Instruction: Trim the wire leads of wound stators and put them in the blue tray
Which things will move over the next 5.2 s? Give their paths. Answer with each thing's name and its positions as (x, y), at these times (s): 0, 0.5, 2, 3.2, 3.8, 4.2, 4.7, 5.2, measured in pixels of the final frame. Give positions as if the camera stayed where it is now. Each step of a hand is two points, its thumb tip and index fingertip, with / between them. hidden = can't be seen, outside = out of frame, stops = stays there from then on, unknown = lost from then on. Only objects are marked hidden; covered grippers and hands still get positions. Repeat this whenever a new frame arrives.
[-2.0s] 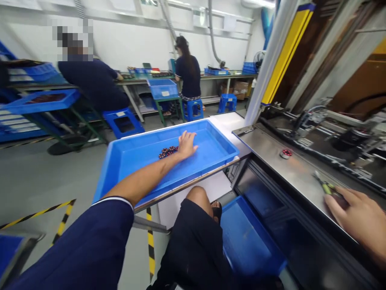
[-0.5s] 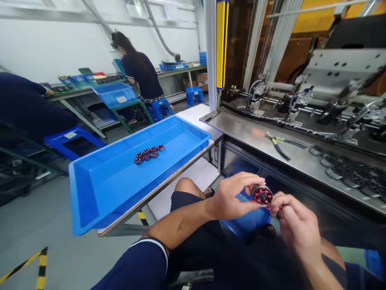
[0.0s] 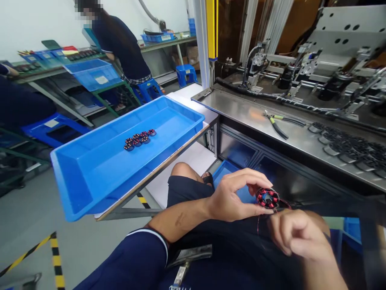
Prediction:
stator wound with red wire: (267, 199) (264, 193) (265, 199) (260, 203) (264, 207) (266, 209) (267, 208) (274, 215)
left hand: (279, 222)/(273, 190) (274, 211)/(268, 185) (275, 219)/(273, 193) (269, 216)/(270, 193) (272, 222)/(275, 197) (273, 230)/(277, 205) (277, 229)/(280, 203) (286, 238)/(289, 218)
right hand: (286, 240)/(281, 247) (256, 230)/(256, 228) (277, 208)/(277, 215) (272, 209)/(273, 202) (280, 215)/(280, 219) (277, 217)/(278, 217) (277, 225)/(285, 216) (280, 227)/(277, 231)

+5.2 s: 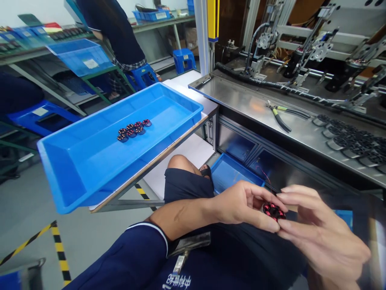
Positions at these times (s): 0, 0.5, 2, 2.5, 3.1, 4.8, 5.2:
stator wound with red wire: (273, 211) (280, 213) (280, 205) (278, 207) (282, 211) (287, 220) (283, 212)
left hand: (286, 238)/(289, 215) (295, 241)/(293, 207) (283, 235)/(276, 200) (280, 230)/(283, 198) (279, 209)/(283, 213) (288, 209)/(299, 224) (287, 182)/(293, 238)
right hand: (279, 225)/(276, 229) (289, 223)/(285, 227) (290, 211)/(288, 215) (282, 201)/(276, 205) (290, 224)/(288, 227) unknown

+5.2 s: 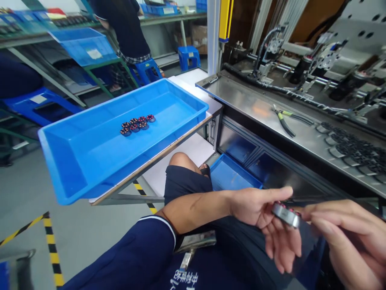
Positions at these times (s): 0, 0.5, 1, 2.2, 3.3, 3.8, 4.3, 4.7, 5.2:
stator wound with red wire: (286, 213) (292, 202) (289, 192) (283, 198) (278, 204) (269, 185) (251, 169) (250, 169) (260, 180)
green and black wire cutters: (285, 118) (285, 118) (285, 118) (285, 118) (285, 118) (285, 118) (285, 115) (290, 122) (282, 211)
left hand: (292, 185)/(296, 238) (302, 229)/(291, 186) (293, 215)/(285, 190) (289, 205)/(296, 191) (289, 224)/(293, 201) (281, 209)/(277, 181) (258, 186)/(253, 165) (258, 184)/(255, 172) (262, 191)/(265, 180)

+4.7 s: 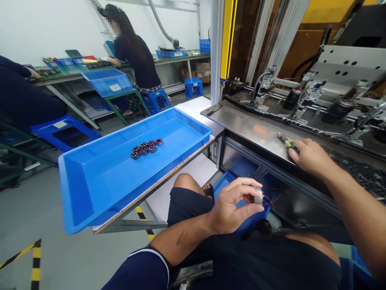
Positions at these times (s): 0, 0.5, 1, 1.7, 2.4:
stator wound with red wire: (256, 197) (267, 209) (280, 222) (281, 230) (282, 236)
green and black wire cutters: (289, 145) (295, 241) (290, 256) (294, 259) (295, 257)
left hand: (265, 212)/(261, 200) (270, 221)/(271, 208) (288, 241)/(287, 227) (287, 250)/(289, 237) (289, 258)/(295, 231)
right hand: (284, 150)/(289, 145) (283, 256)/(288, 232) (279, 270)/(285, 243) (284, 271)/(290, 243) (285, 271)/(294, 241)

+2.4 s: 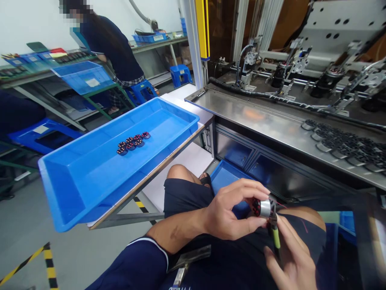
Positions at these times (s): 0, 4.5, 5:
green and black wire cutters: (274, 225) (255, 111) (255, 111)
left hand: (269, 227)/(272, 202) outside unknown
right hand: (270, 239)/(275, 212) outside outside

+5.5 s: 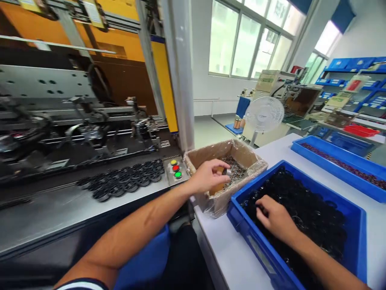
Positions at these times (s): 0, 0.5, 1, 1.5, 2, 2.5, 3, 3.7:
bare steel stator core: (227, 172) (199, 255) (194, 260) (193, 259) (193, 244) (184, 253) (199, 259) (197, 262)
black plastic stator end cap: hidden (204, 258) (201, 262) (199, 260) (187, 261) (177, 262) (192, 258) (191, 263)
left hand: (229, 177)/(229, 168) outside/(210, 234) outside/(204, 242) outside/(204, 240) (196, 258)/(207, 230) (200, 270)/(200, 230) outside/(211, 238) outside/(211, 241)
right hand: (260, 206)/(255, 208) (210, 251)/(201, 252) (209, 262)/(196, 254) (208, 260)/(196, 255) (232, 208)/(233, 202) (249, 194)/(260, 199) (210, 252)/(199, 254) (209, 261)/(196, 256)

